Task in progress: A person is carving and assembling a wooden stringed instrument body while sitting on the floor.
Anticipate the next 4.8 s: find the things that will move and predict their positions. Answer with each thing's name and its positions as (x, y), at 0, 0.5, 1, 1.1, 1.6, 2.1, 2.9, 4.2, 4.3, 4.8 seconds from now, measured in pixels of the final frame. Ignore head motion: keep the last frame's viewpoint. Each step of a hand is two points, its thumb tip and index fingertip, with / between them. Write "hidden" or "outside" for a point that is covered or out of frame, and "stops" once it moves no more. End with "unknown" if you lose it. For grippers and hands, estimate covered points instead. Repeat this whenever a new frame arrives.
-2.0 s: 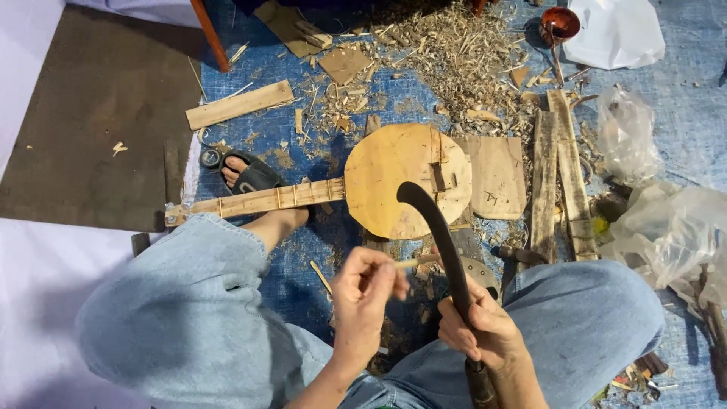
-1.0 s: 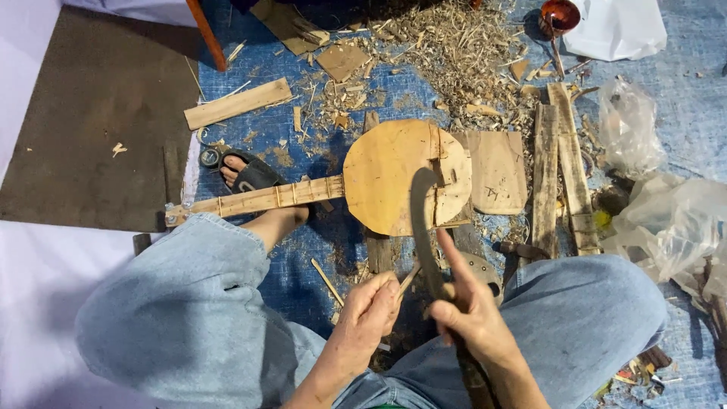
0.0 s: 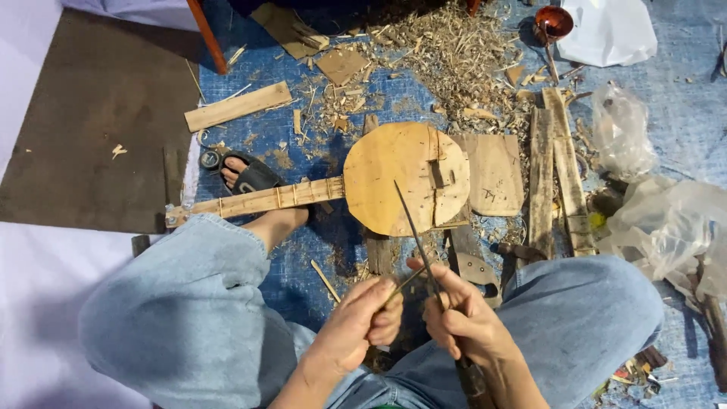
curved hooked knife: (437, 291) (407, 304) (402, 302) (409, 294) (436, 286) (413, 294) (401, 307) (422, 295) (405, 308) (413, 302)
small thin bamboo stick: (402, 285) (409, 265) (408, 265) (411, 263) (401, 275) (413, 261) (365, 257) (392, 280) (409, 268) (391, 277)
left hand: (393, 283)/(391, 309) (377, 286)/(392, 279) (374, 297)/(388, 290) (386, 287)/(384, 303) (391, 288)/(394, 278) (388, 282)/(394, 285) (377, 271)/(365, 281) (388, 281)/(396, 263) (391, 278)/(392, 253) (382, 282)/(398, 269)
right hand: (443, 315)/(408, 262) (409, 328)/(413, 243) (400, 322)/(412, 240) (409, 313)/(427, 234) (427, 294)/(435, 236) (410, 319)/(430, 235) (399, 326)/(388, 274) (414, 315)/(428, 245) (399, 330)/(437, 240) (403, 330)/(421, 252)

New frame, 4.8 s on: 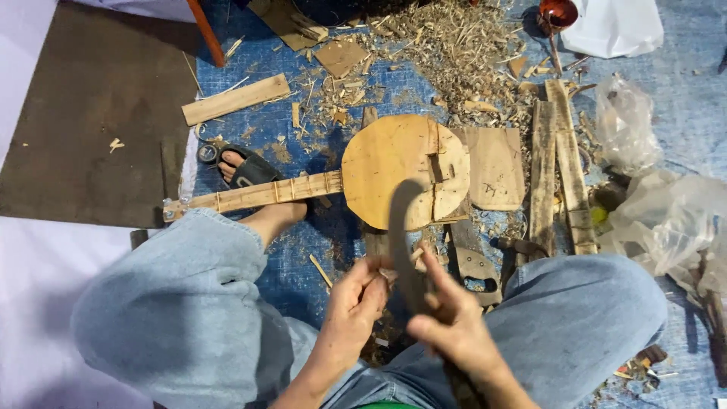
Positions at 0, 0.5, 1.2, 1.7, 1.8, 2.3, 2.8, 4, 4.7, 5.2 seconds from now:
curved hooked knife: (416, 298) (420, 291) (419, 294) (423, 294) (424, 293) (399, 306) (412, 297) (501, 230) (545, 227) (567, 228)
small thin bamboo stick: (393, 273) (396, 278) (394, 279) (396, 282) (396, 281) (402, 262) (386, 274) (357, 234) (412, 206) (441, 173)
left hand: (384, 277)/(401, 264) (389, 282)/(405, 274) (388, 287)/(396, 280) (393, 294)/(398, 275) (389, 293)/(391, 282) (377, 284)/(374, 301) (375, 286)/(388, 273) (357, 248)/(361, 222) (415, 221)/(419, 208) (443, 186)/(443, 185)
right hand: (405, 325)/(424, 247) (411, 314)/(427, 246) (412, 312)/(417, 251) (418, 314)/(416, 264) (418, 313)/(414, 262) (394, 329)/(432, 237) (404, 319)/(419, 248) (513, 234)/(458, 191) (560, 214)/(520, 181) (579, 217)/(545, 182)

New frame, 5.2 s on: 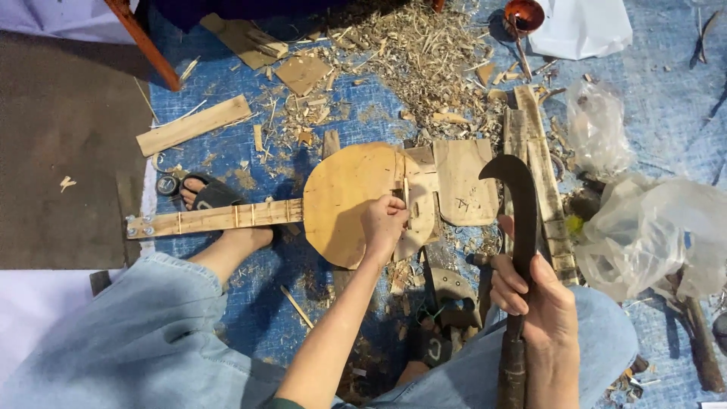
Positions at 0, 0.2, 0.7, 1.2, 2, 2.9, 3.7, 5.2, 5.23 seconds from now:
curved hooked knife: (523, 273) (527, 273) (523, 272) (520, 273) (522, 273) (536, 273) (530, 272) (332, 334) (329, 336)
small thin bamboo stick: (406, 198) (406, 200) (407, 205) (407, 205) (405, 207) (404, 197) (401, 197) (306, 314) (303, 313)
left hand: (408, 211)/(408, 210) (407, 213)/(408, 208) (403, 211)/(407, 201) (418, 216)/(402, 190) (393, 213)/(394, 192) (411, 205)/(398, 207) (410, 206)/(398, 208) (294, 317)/(316, 314) (293, 316)/(315, 313)
right hand: (533, 263)/(500, 220) (535, 267)/(503, 220) (532, 268)/(500, 223) (528, 267)/(499, 223) (532, 264)/(504, 222) (550, 258)/(523, 217) (543, 258)/(517, 216) (337, 383)/(329, 277) (331, 383)/(328, 277)

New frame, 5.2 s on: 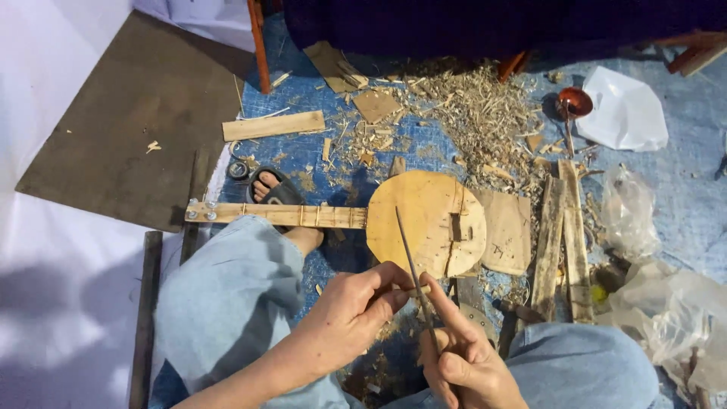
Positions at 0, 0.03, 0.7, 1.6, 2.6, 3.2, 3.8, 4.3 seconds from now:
curved hooked knife: (427, 316) (424, 317) (448, 308) (412, 330) (430, 330) stops
small thin bamboo stick: (413, 292) (412, 291) (412, 292) (420, 296) (433, 310) (435, 318) stops
left hand: (407, 292)/(419, 296) (405, 290)/(419, 295) (399, 286)/(409, 304) (413, 285)/(398, 317) (421, 305)/(424, 331) (424, 315)/(447, 317) (428, 318)/(433, 341) (425, 318)/(431, 339)
right hand: (438, 350)/(422, 274) (434, 349)/(420, 273) (462, 354)/(426, 278) (415, 358)/(454, 277) (444, 373)/(423, 304) (442, 380)/(421, 308) (449, 384)/(424, 312) (450, 382)/(425, 310)

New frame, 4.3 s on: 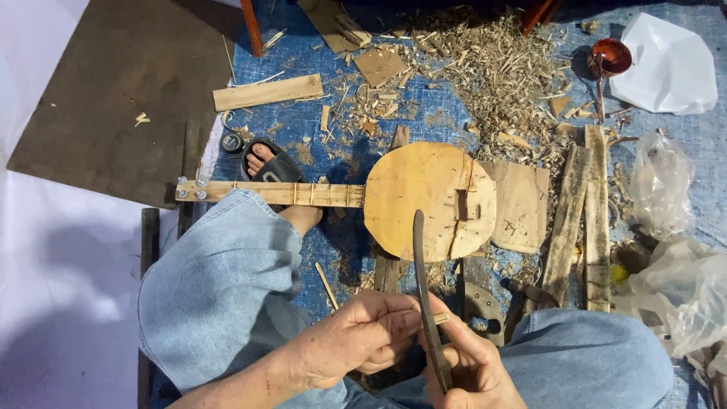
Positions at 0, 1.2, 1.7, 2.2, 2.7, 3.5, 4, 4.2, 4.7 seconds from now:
curved hooked knife: (429, 327) (466, 324) (463, 323) (474, 320) (476, 323) (422, 330) (426, 330) (426, 330) (420, 329)
left hand: (418, 316)/(423, 339) (424, 321)/(436, 352) (425, 322)/(435, 356) (426, 314)/(428, 347) (416, 313)/(416, 332) (419, 307)/(436, 309) (421, 310)/(442, 307) (424, 309)/(448, 312) (421, 309)/(446, 313)
right hand: (444, 387)/(423, 295) (500, 392)/(423, 307) (495, 383)/(428, 311) (513, 368)/(421, 293) (502, 364)/(436, 296) (418, 395)/(419, 291) (437, 382)/(422, 290) (437, 387)/(421, 291) (422, 374)/(418, 297)

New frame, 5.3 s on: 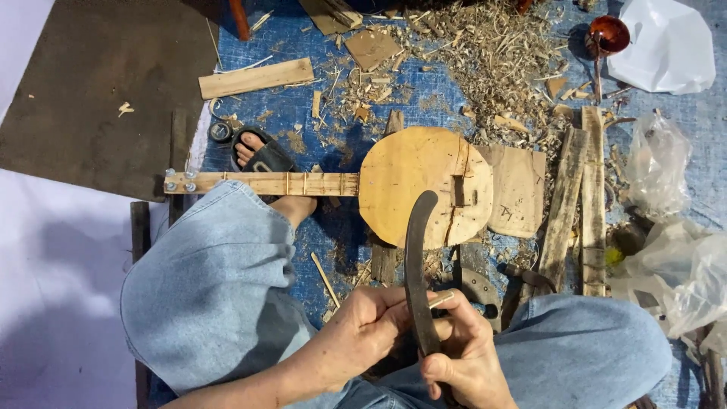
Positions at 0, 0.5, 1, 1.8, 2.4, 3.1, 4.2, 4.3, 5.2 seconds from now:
curved hooked knife: (420, 316) (454, 319) (449, 321) (473, 312) (422, 321) stops
small thin bamboo stick: (435, 300) (423, 310) (421, 310) (428, 299) (438, 298) (436, 300) (437, 299) (437, 299) (439, 305)
left hand: (422, 304)/(449, 301) (419, 303)/(425, 337) (417, 313)/(418, 342) (410, 300)/(404, 319) (418, 297)/(436, 301) (412, 293)/(436, 304) (411, 295)/(436, 298) (409, 296)/(436, 296) (421, 303)/(451, 311)
right hand: (421, 361)/(426, 315) (483, 380)/(415, 300) (476, 370)/(415, 301) (492, 360)/(444, 285) (430, 387)/(432, 290) (424, 386)/(412, 281) (425, 385)/(413, 280) (426, 385)/(413, 281) (419, 368)/(426, 318)

